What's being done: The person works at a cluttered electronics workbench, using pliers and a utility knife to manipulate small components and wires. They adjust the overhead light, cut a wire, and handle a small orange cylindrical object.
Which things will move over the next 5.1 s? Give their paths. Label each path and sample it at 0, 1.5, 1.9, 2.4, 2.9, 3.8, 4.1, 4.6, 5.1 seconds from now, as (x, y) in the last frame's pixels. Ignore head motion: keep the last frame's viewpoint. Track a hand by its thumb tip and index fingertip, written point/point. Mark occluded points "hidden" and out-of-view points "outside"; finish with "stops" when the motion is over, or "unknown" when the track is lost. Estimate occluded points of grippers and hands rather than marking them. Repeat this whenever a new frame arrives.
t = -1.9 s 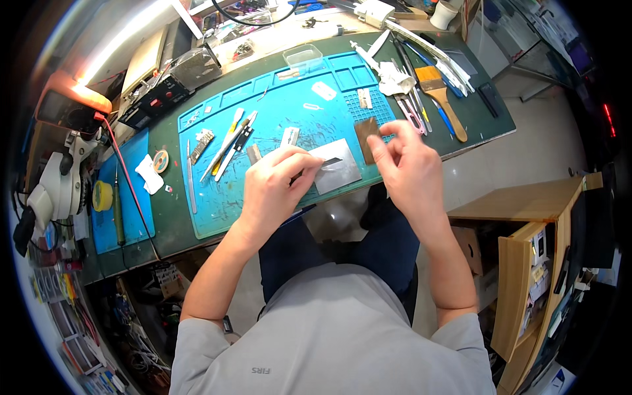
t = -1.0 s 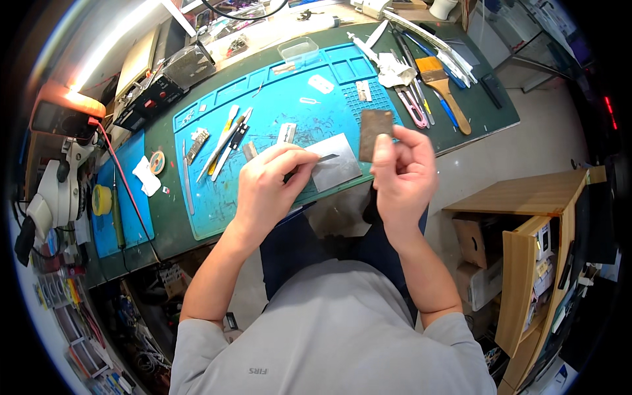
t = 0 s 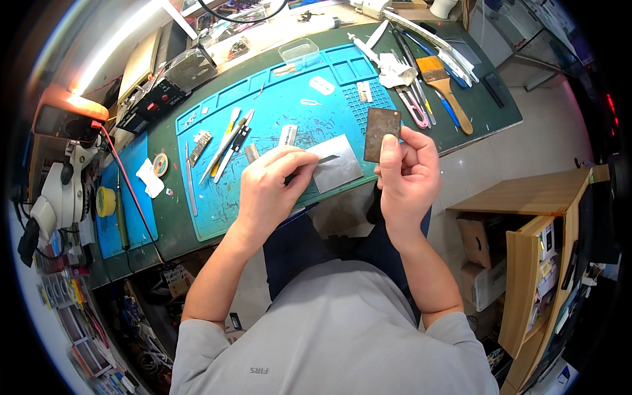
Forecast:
brown rectangular metal plate: (382, 133) (405, 141) (398, 143) (409, 124) (420, 123) (402, 133) (379, 140) (376, 141) (409, 130)
single-edge razor blade: (327, 159) (339, 145) (354, 143) (356, 146) (355, 147) stops
left hand: (308, 168)/(314, 160) (322, 154)/(325, 146) (338, 151)/(343, 142) (337, 153)/(343, 145) (339, 152)/(342, 145) stops
right hand: (383, 141)/(392, 134) (404, 146)/(410, 139) (395, 149)/(404, 141) (407, 131)/(413, 123) (421, 128)/(421, 123) (398, 140)/(409, 130) (375, 146)/(382, 138) (373, 147)/(378, 140) (408, 136)/(409, 126)

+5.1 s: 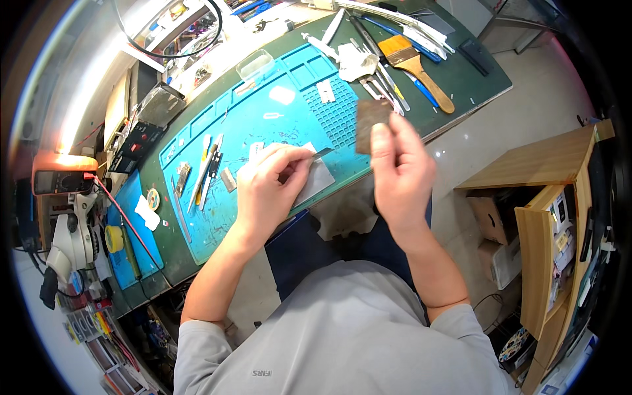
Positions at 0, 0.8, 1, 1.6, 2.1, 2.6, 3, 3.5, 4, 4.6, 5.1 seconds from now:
brown rectangular metal plate: (372, 124) (378, 122) (358, 132) (358, 130) (350, 124) stops
single-edge razor blade: (321, 153) (320, 152) (322, 152) (323, 152) (301, 141) (308, 169) (304, 177) (299, 182) (298, 194) (295, 199) (292, 203)
left hand: (306, 161)/(307, 154) (304, 159)/(306, 153) (307, 159)/(309, 151) (306, 160)/(309, 152) (291, 151)/(294, 143) (299, 177)/(308, 162) (303, 191)/(303, 172) (300, 192)/(292, 176) (294, 203)/(288, 195) (289, 222)/(284, 222) (284, 228)/(285, 208)
right hand: (375, 130)/(377, 119) (380, 129)/(393, 105) (360, 136)/(369, 111) (358, 137)/(369, 113) (358, 117)/(370, 121) (312, 163)/(309, 161) (309, 179)/(305, 175) (309, 187)/(306, 178) (308, 195)/(305, 189) (304, 228)/(312, 224) (310, 202)/(300, 201)

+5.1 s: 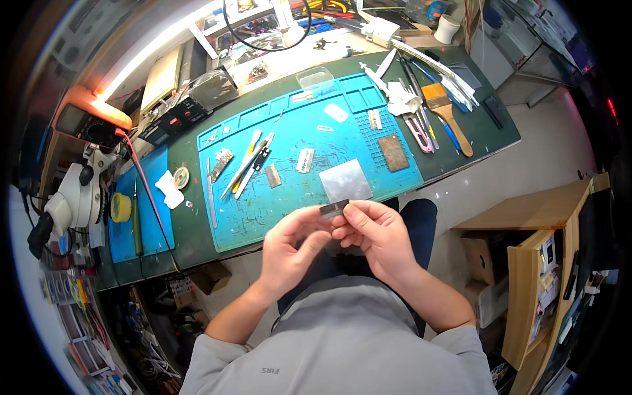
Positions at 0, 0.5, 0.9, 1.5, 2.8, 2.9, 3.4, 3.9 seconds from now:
single-edge razor blade: (334, 208) (322, 223) (327, 232) hidden (329, 189) (326, 192) (314, 174) (316, 177)
left hand: (323, 228)/(325, 211) (316, 231)/(321, 220) (318, 235)/(320, 230) (320, 273)/(319, 268) (329, 192)/(327, 174) (326, 193)/(324, 177) (308, 178)/(307, 165) (313, 181)/(311, 167)
right hand: (352, 209)/(339, 208) (334, 232)/(332, 211) (326, 244)/(333, 234) (325, 275)/(328, 270) (344, 6)/(346, 1) (335, 0)/outside (386, 3)/(385, 4) outside

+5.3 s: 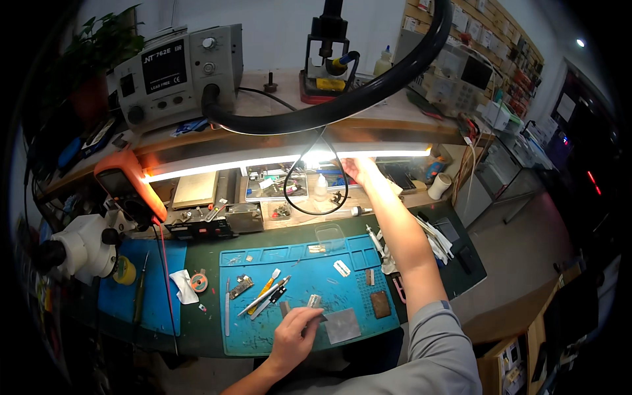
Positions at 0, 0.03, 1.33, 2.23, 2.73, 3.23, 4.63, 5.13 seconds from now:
single-edge razor blade: (321, 317) (320, 318) (326, 324) (321, 332) stops
small yellow-handled needle-nose pliers: hidden hidden (378, 345) (350, 342) (349, 344) (348, 342) (353, 342) (346, 346)
left hand: (317, 320)/(319, 311) (317, 320)/(319, 311) (315, 324)/(317, 315) (310, 334)/(312, 328) (310, 338)/(310, 334) (316, 337)/(317, 329) (317, 337)/(317, 332) (320, 341)/(321, 334)
right hand: (347, 142)/(341, 145) (347, 143)/(342, 145) (367, 350)/(367, 333) (346, 348)/(352, 331) (341, 347)/(347, 333) (341, 347)/(347, 336) (351, 348)/(355, 333) (342, 353)/(349, 345)

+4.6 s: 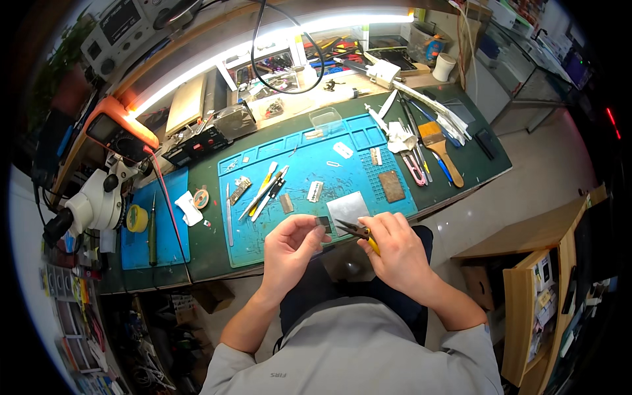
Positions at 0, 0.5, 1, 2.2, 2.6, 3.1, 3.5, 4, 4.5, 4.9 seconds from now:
single-edge razor blade: (323, 226) (326, 226) (327, 245) (307, 290) (262, 315) (255, 322) (262, 326) stops
small yellow-handled needle-nose pliers: (364, 234) (358, 241) (355, 261) (332, 301) (283, 320) (269, 322) (268, 328) (258, 327) stops
left hand: (320, 230)/(320, 224) (325, 234)/(325, 227) (322, 249)/(322, 245) (286, 309)/(274, 298) (272, 361)/(271, 362) (257, 370)/(254, 372) (228, 349)/(226, 351) (200, 345)/(195, 340) (195, 345)/(190, 340) (195, 340)/(190, 349)
right hand: (363, 243)/(365, 223) (355, 250)/(361, 239) (346, 269)/(355, 259) (324, 311)/(335, 310) (280, 330)/(294, 327) (268, 331)/(280, 327) (268, 335)/(275, 336) (258, 333)/(262, 333) stops

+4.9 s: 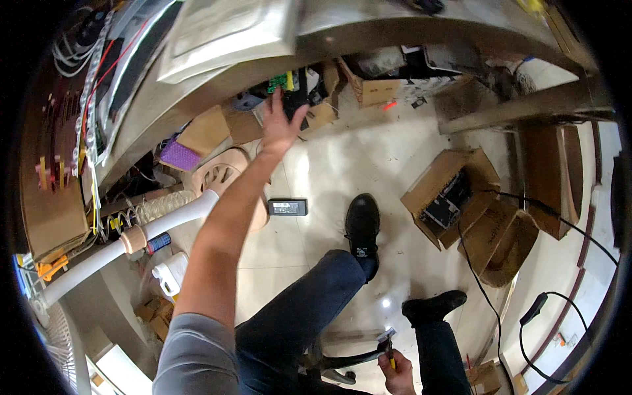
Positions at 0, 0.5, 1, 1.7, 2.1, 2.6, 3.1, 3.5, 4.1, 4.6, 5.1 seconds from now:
single-edge razor blade: (386, 335) (384, 333) (384, 338) (392, 337) (391, 336) (389, 341) (386, 345) (409, 347) outside outside outside
small yellow-handled needle-nose pliers: (391, 356) (389, 356) (387, 359) (391, 352) (390, 355) (389, 363) (387, 367) (396, 375) outside outside outside
large yellow and black combination pliers: hidden hidden hidden hidden hidden hidden hidden (316, 225) outside outside outside
green circuit board: (280, 83) (319, 83) (309, 87) hidden hidden (308, 98) (341, 165) stops
left hand: (306, 106)/(274, 87) (340, 95)/(306, 77) (274, 78)/(269, 62) (248, 60)/(245, 47) (243, 55)/(242, 42) (240, 56)/(243, 41) (219, 58)/(226, 42) (249, 228)/(249, 211) outside outside outside
right hand: (378, 358)/(380, 362) (377, 357)/(377, 352) (378, 358)/(376, 359) (383, 359)/(381, 357) (382, 357)/(381, 353) (380, 363)/(378, 362) (375, 366)/(376, 372) (384, 374)/(378, 374) outside outside outside

